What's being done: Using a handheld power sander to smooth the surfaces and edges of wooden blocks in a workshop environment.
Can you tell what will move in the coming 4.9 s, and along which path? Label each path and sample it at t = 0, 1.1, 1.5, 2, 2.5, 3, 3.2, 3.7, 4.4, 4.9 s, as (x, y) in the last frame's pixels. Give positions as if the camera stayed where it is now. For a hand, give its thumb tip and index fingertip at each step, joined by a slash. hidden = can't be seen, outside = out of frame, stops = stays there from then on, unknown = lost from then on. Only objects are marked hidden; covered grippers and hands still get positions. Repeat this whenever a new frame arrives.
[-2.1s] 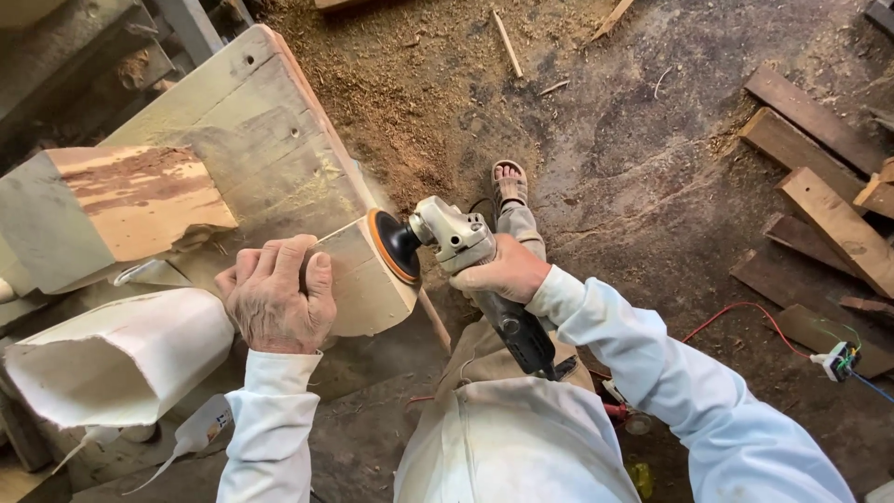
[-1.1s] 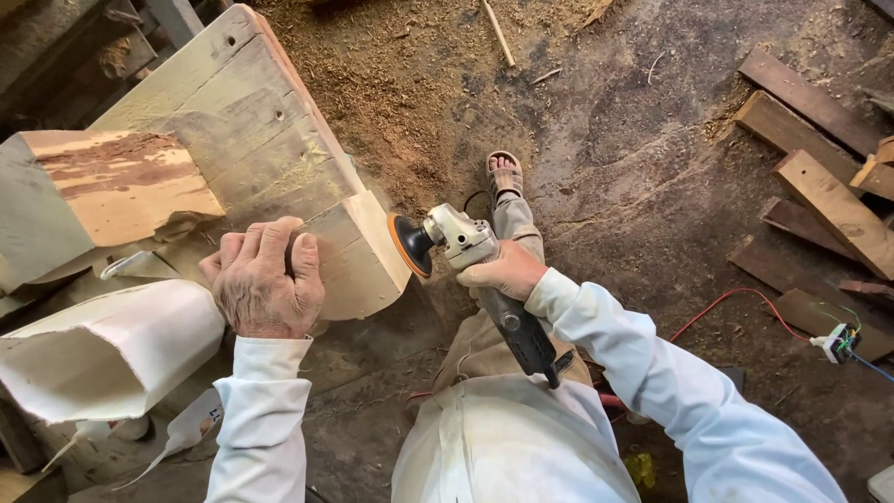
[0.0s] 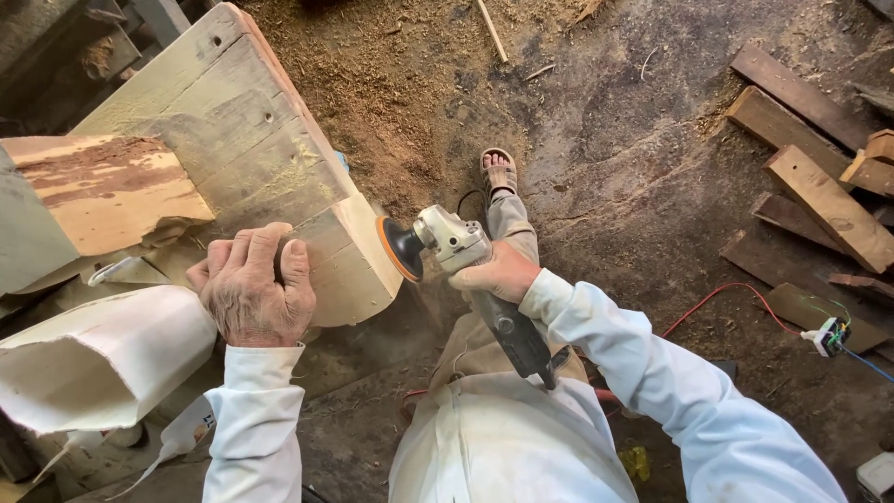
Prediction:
angle grinder with orange sanding disc: (469, 260) (459, 260) (442, 226) (451, 235) (460, 256) (473, 268) (480, 283) (482, 284) (477, 275) (460, 249)
right hand: (449, 282)/(455, 277) (437, 289)/(441, 279) (427, 257)/(430, 252) (436, 264)/(440, 264) (433, 288)/(437, 282) (454, 310)/(446, 290) (457, 325)/(450, 301) (462, 326)/(455, 301) (454, 308)/(444, 287) (440, 282)/(441, 273)

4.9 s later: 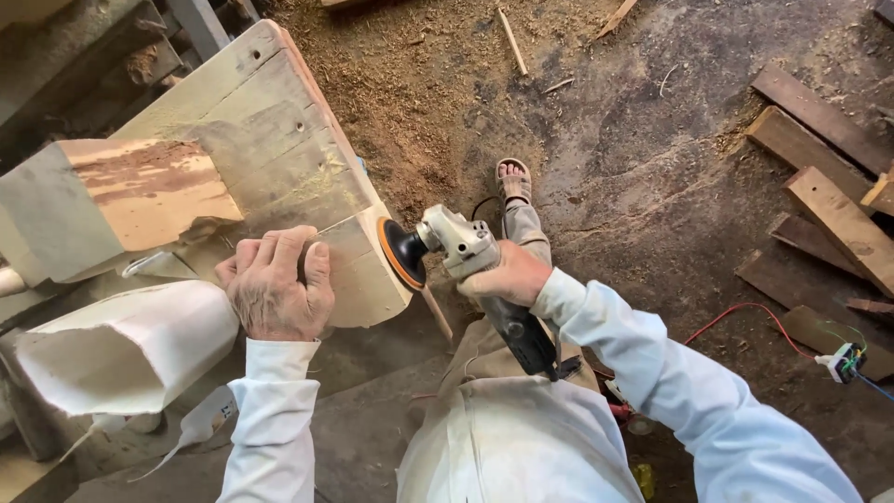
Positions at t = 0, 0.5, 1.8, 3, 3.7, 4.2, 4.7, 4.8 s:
angle grinder with orange sanding disc: (475, 260) (477, 263) (477, 268) (481, 277) (479, 274) (477, 273) (462, 256) (462, 253)
right hand: (454, 292)/(455, 283) (464, 289)/(470, 290) (459, 294)/(464, 291) (460, 306)/(463, 299) (465, 302)/(467, 299) (462, 301)/(463, 295) (436, 290)/(437, 275) (445, 288)/(447, 276)

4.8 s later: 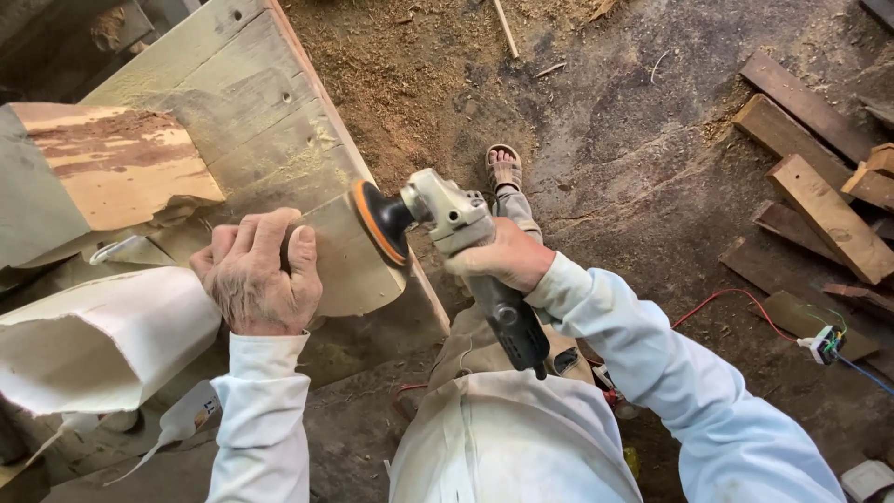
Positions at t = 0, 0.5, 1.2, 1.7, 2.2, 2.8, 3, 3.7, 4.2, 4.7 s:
angle grinder with orange sanding disc: (464, 235) (491, 262) (491, 278) (494, 276) (501, 286) (470, 236) (484, 255) (476, 251) (456, 228) (553, 222)
left hand: (304, 230)/(299, 218) (326, 219)/(314, 210) (323, 216)/(315, 208) (324, 218)/(315, 210) (325, 216)/(313, 210) (318, 217)/(309, 212) (307, 213)/(297, 206) (312, 215)/(299, 205) (308, 216)/(295, 206) (343, 298)/(283, 236)
right hand: (446, 272)/(447, 260) (471, 288)/(470, 277) (456, 324)/(448, 305) (473, 304)/(473, 294) (483, 320)/(481, 304) (448, 261)/(449, 256) (460, 286)/(456, 268) (452, 280)/(449, 268) (436, 257)/(438, 249) (530, 271)/(524, 268)

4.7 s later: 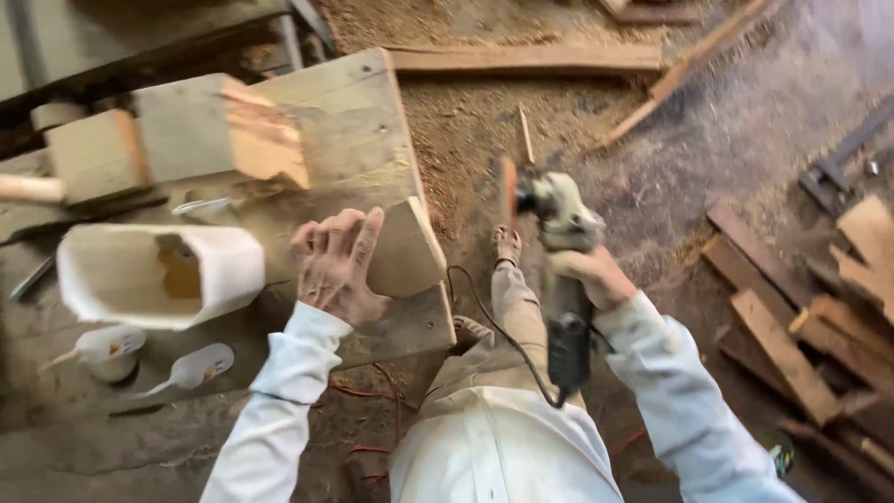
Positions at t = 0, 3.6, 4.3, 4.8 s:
left hand: (385, 281)/(371, 209) outside (229, 398)/(223, 402) (8, 379)/outside

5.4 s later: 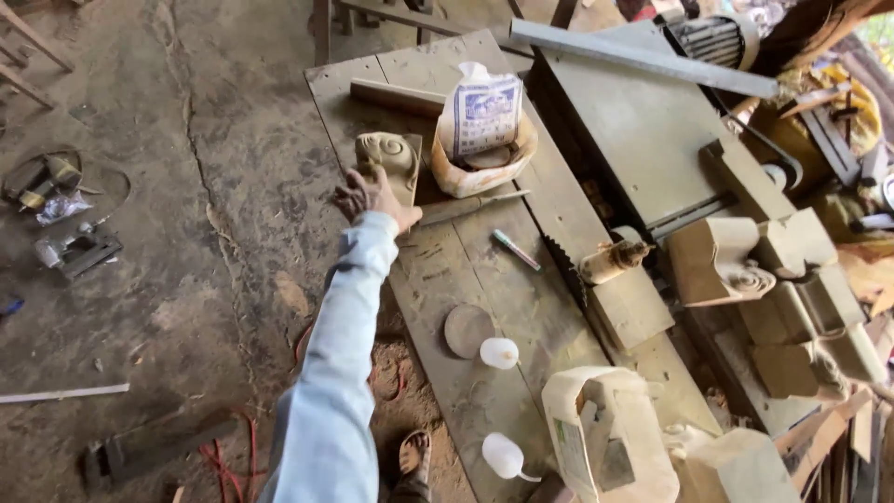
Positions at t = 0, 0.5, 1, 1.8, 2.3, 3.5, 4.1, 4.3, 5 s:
wooden block with carved scroll: (388, 166) (243, 361) outside outside outside outside outside outside outside
left hand: (425, 205)/(379, 159) (337, 300)/(326, 280) outside outside outside outside outside outside outside
right hand: (815, 470)/(801, 465) outside outside outside outside outside outside outside outside

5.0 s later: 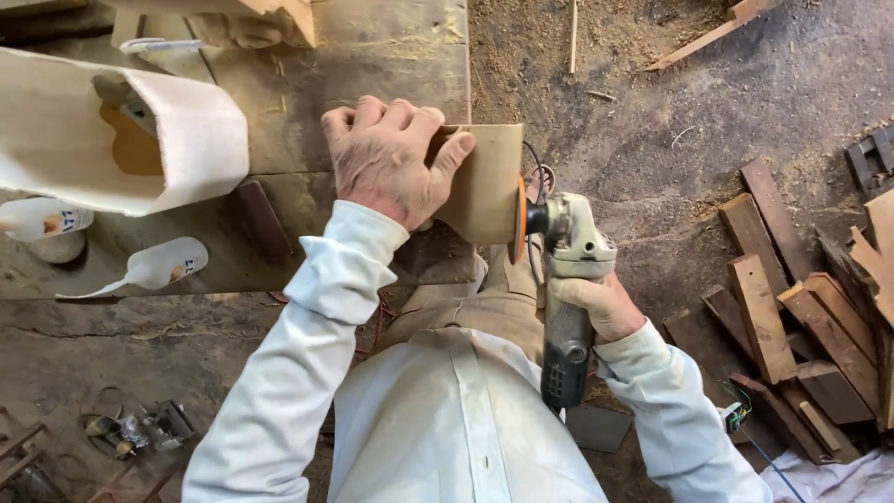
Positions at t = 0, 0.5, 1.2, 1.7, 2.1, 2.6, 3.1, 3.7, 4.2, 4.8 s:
angle grinder with orange sanding disc: (576, 277) (576, 289) (580, 296) (580, 276) (582, 236) (587, 256) (583, 276) (577, 310) (561, 295) (561, 289)
right hand: (548, 291)/(551, 279) (553, 304)/(541, 286) (543, 322)/(546, 301) (545, 298)/(550, 282) (545, 250)/(549, 235) (551, 282)/(552, 265) (550, 299)/(547, 285) (542, 334)/(548, 320) (532, 311)/(537, 302) (533, 297)/(538, 293)

